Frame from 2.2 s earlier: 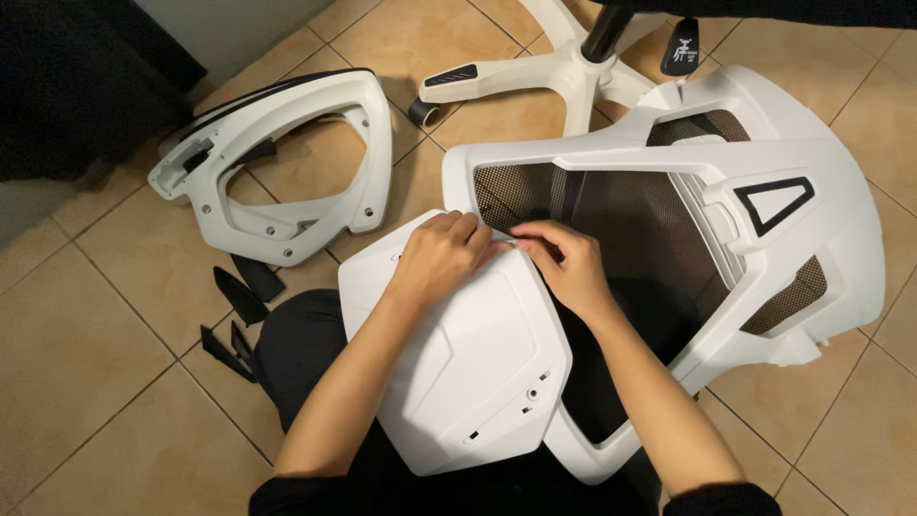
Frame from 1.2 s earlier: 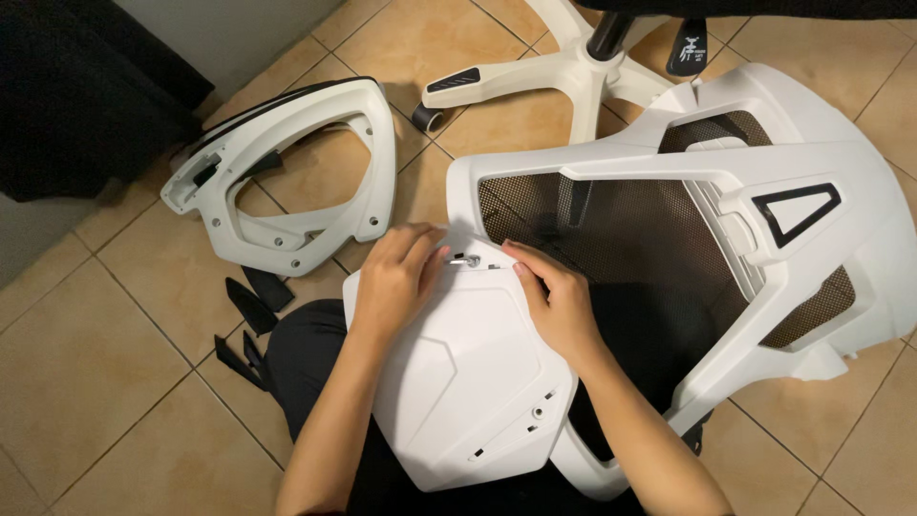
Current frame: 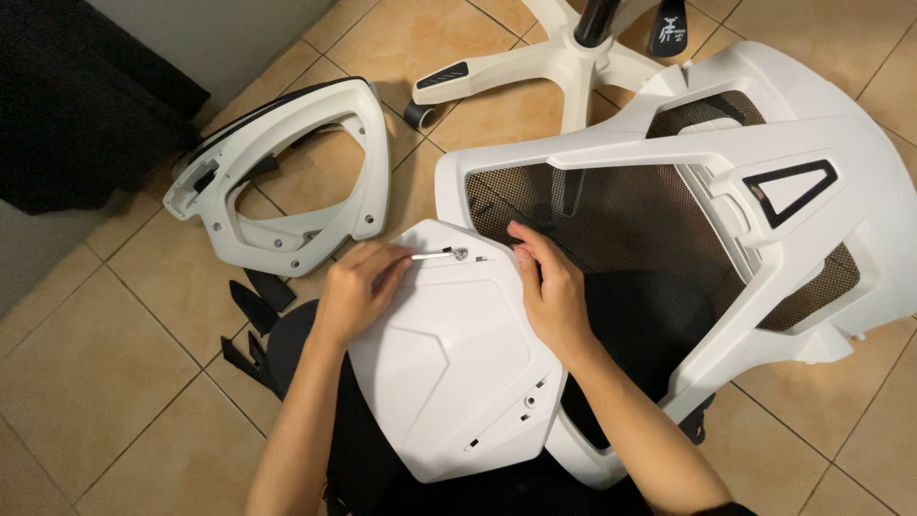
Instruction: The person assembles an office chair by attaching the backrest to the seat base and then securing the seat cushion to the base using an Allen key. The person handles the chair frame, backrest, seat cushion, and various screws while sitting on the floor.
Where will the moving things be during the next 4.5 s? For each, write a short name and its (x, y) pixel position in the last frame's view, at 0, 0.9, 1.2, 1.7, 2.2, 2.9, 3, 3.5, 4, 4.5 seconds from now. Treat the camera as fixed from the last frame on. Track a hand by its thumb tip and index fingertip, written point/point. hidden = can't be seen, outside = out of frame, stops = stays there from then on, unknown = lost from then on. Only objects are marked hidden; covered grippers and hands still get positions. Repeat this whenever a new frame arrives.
white hexagonal plastic panel: (456, 353) (454, 355) (451, 354) (451, 363) (452, 354) (451, 370) (449, 364) (452, 352) (451, 372) (452, 354)
silver Allen key: (433, 255) (461, 238) (429, 263) (485, 284) (440, 233) (479, 282) (488, 266) (428, 250) (479, 277) (437, 241)
left hand: (411, 264)/(409, 254) (464, 223)/(461, 216) (404, 269)/(400, 261) (486, 322)/(478, 296) (463, 238)/(448, 207) (483, 341)/(470, 298) (498, 324)/(487, 277) (428, 277)/(403, 241) (487, 347)/(475, 304) (434, 246)/(427, 227)

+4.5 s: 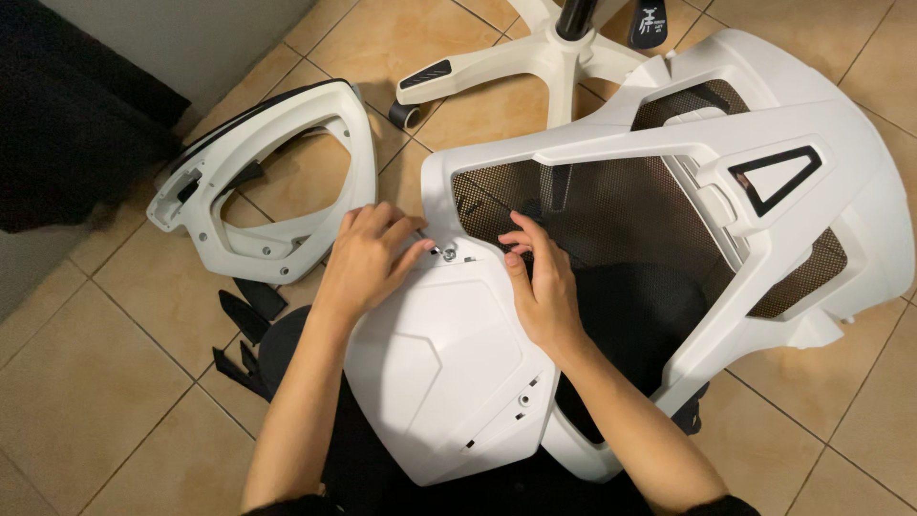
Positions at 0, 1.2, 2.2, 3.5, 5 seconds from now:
silver Allen key: (430, 242) (427, 260) (429, 259) (435, 224) (438, 292)
left hand: (427, 247)/(419, 229) (415, 278)/(404, 260) (412, 275)/(403, 264) (410, 272)/(394, 238) (399, 280)/(394, 260)
right hand: (507, 252)/(517, 216) (519, 244)/(504, 237) (505, 248)/(496, 262) (463, 214)/(466, 202) (451, 284)/(450, 243)

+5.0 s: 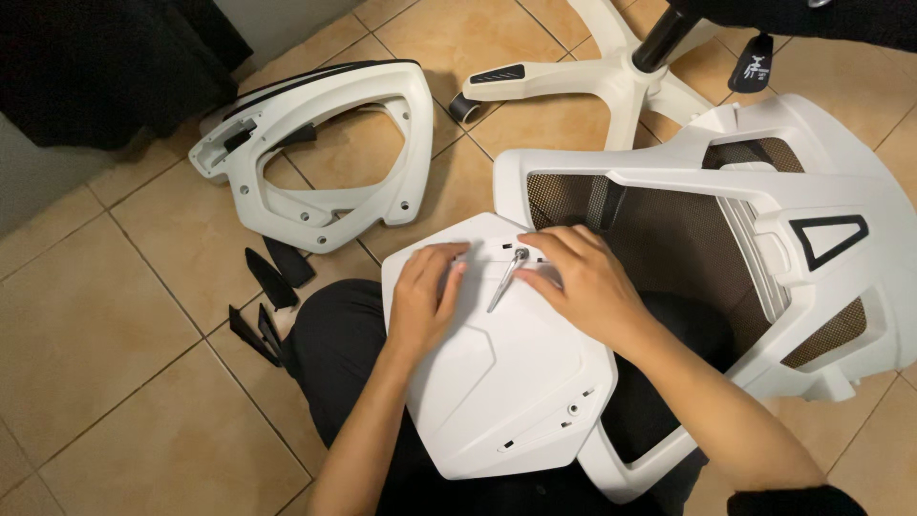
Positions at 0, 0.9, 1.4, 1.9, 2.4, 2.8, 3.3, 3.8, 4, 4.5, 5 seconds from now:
white hexagonal plastic panel: (499, 351) (498, 349) (495, 344) (496, 342) (491, 342) (492, 343) (481, 342) (483, 359) (468, 348) (408, 313) (485, 294)
white mesh chair backrest: (716, 272) (716, 272) (716, 272) (716, 272) (716, 272) (716, 272) (709, 258) (710, 259) (722, 268) (904, 319) outside
silver Allen key: (504, 282) (509, 254) (444, 202) hidden hidden hidden hidden hidden (490, 258) stops
short silver screw: (521, 255) (515, 251) (458, 192) hidden hidden hidden (484, 171) stops
left hand: (465, 264)/(464, 245) (523, 255)/(511, 248) (473, 188)/(466, 187) (466, 214)/(461, 209) (454, 222)/(455, 213) (454, 191)/(446, 212) (400, 229)/(392, 241) (388, 290)/(392, 287) (351, 291)/(375, 276) (317, 296)/(349, 246) (405, 286)/(428, 241)
right hand: (519, 277)/(525, 238) (561, 301)/(571, 279) (558, 299)/(567, 278) (560, 302)/(571, 279) (561, 303)/(565, 283) (566, 302)/(561, 291) (563, 402)/(563, 343) (602, 455)/(618, 375) (607, 450)/(627, 377) outside/(916, 475) outside

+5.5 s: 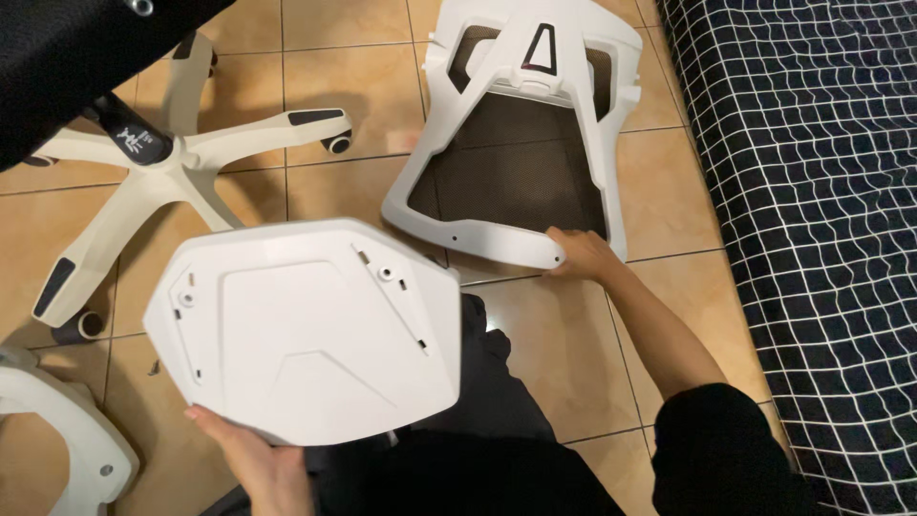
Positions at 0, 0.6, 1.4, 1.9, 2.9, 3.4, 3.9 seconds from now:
white hexagonal plastic panel: (304, 330) (589, 268) (571, 310) (583, 312) hidden hidden hidden
white mesh chair backrest: (519, 143) (311, 155) stops
black chair seat with white wheeled base: (143, 146) (143, 146) (143, 146) (143, 146) (184, 82) (161, 91) (147, 93)
left hand: (186, 410)/(215, 360) (523, 299)/(507, 292) (560, 346)/(558, 362) (479, 288)/(469, 268) (5, 98)/outside outside outside
right hand: (548, 276)/(552, 241) (674, 262)/(667, 257) (617, 256)/(634, 251) (526, 258)/(534, 231) (174, 132)/(138, 158) (193, 132)/(175, 152) (158, 81)/(153, 96)

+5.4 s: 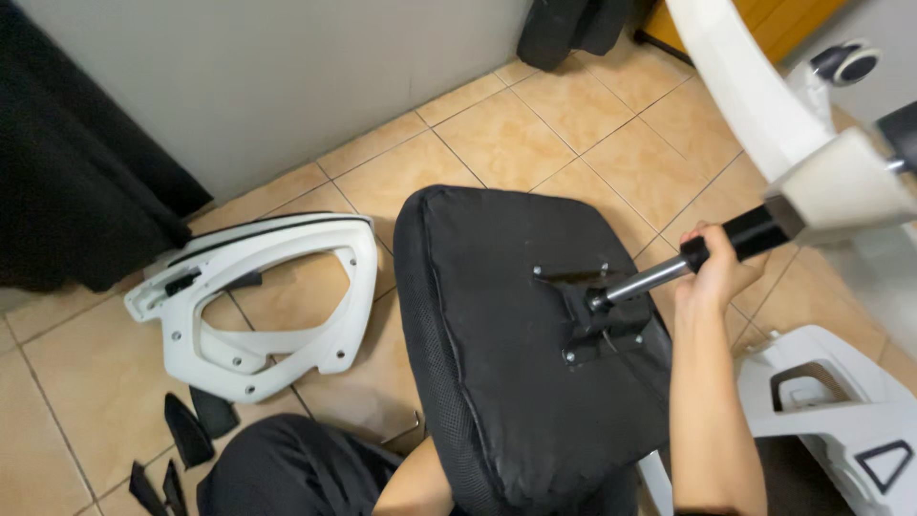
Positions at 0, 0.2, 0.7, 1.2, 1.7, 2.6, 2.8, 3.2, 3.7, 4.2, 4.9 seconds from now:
silver Allen key: hidden hidden hidden hidden hidden hidden hidden hidden hidden (472, 393) (602, 395)
black chair seat with white wheeled base: (587, 308) (582, 315) (620, 248) (610, 256) (608, 245) (587, 266) (589, 283) (589, 283) (589, 283) (589, 283) (569, 241)
left hand: (511, 317)/(538, 319) (507, 297)/(526, 298) (479, 245)/(483, 242) (487, 265)/(464, 261) (501, 329)/(472, 290) (426, 409)/(414, 393) (430, 412)/(422, 395) (430, 419)/(428, 399) (407, 403)/(403, 393) (470, 399)/(463, 392) (537, 341)/(529, 337)
right hand: (707, 223)/(740, 218) (682, 252)/(722, 245) (744, 209)/(799, 220) (682, 205)/(719, 199) (659, 307)/(689, 311) (562, 361)/(564, 380) (514, 426)/(517, 402) (511, 438)/(518, 429) (474, 425)/(471, 406) (486, 405)/(477, 399) (597, 394)/(587, 395)

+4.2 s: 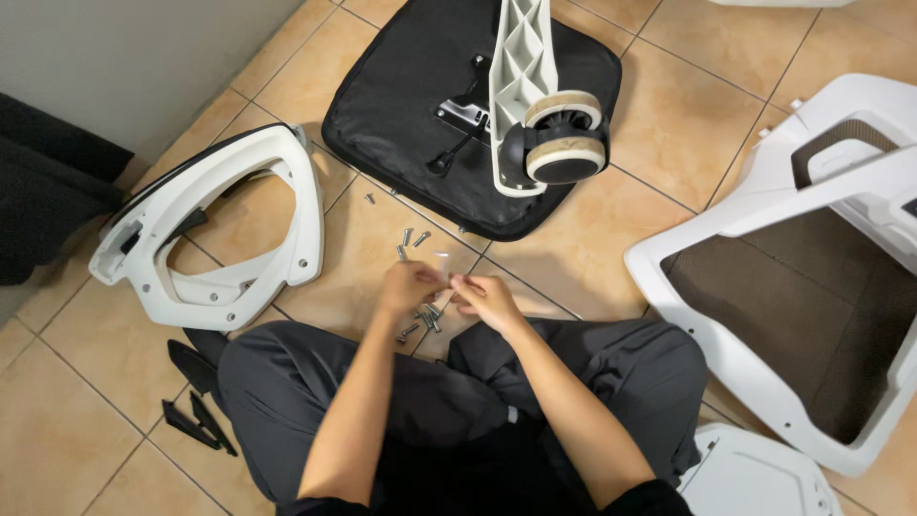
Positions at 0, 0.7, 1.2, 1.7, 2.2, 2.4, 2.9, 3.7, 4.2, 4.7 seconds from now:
silver Allen key: (444, 277) (577, 245) (605, 197) (591, 202) (566, 266) (537, 267) (514, 217) (562, 220) (543, 217) (516, 218)
black chair seat with white wheeled base: (487, 107) (494, 87) (510, 97) (504, 91) (481, 146) (485, 201) (496, 193) (497, 154) (508, 151) (510, 151)
left hand: (444, 283)/(438, 279) (504, 210)/(498, 209) (459, 235)/(433, 232) (451, 222)/(438, 212) (427, 281)/(341, 195) (462, 257)/(401, 222) (361, 185)/(251, 132) (491, 273)/(491, 246) (488, 242)/(489, 229) (491, 237)/(491, 233)
right hand: (459, 284)/(454, 281) (572, 245)/(563, 248) (575, 189)/(584, 208) (556, 183)/(561, 201) (556, 269)/(545, 278) (540, 276)/(536, 276) (512, 227)/(518, 226) (555, 228)/(548, 236) (531, 234)/(544, 232) (526, 231)/(532, 226)

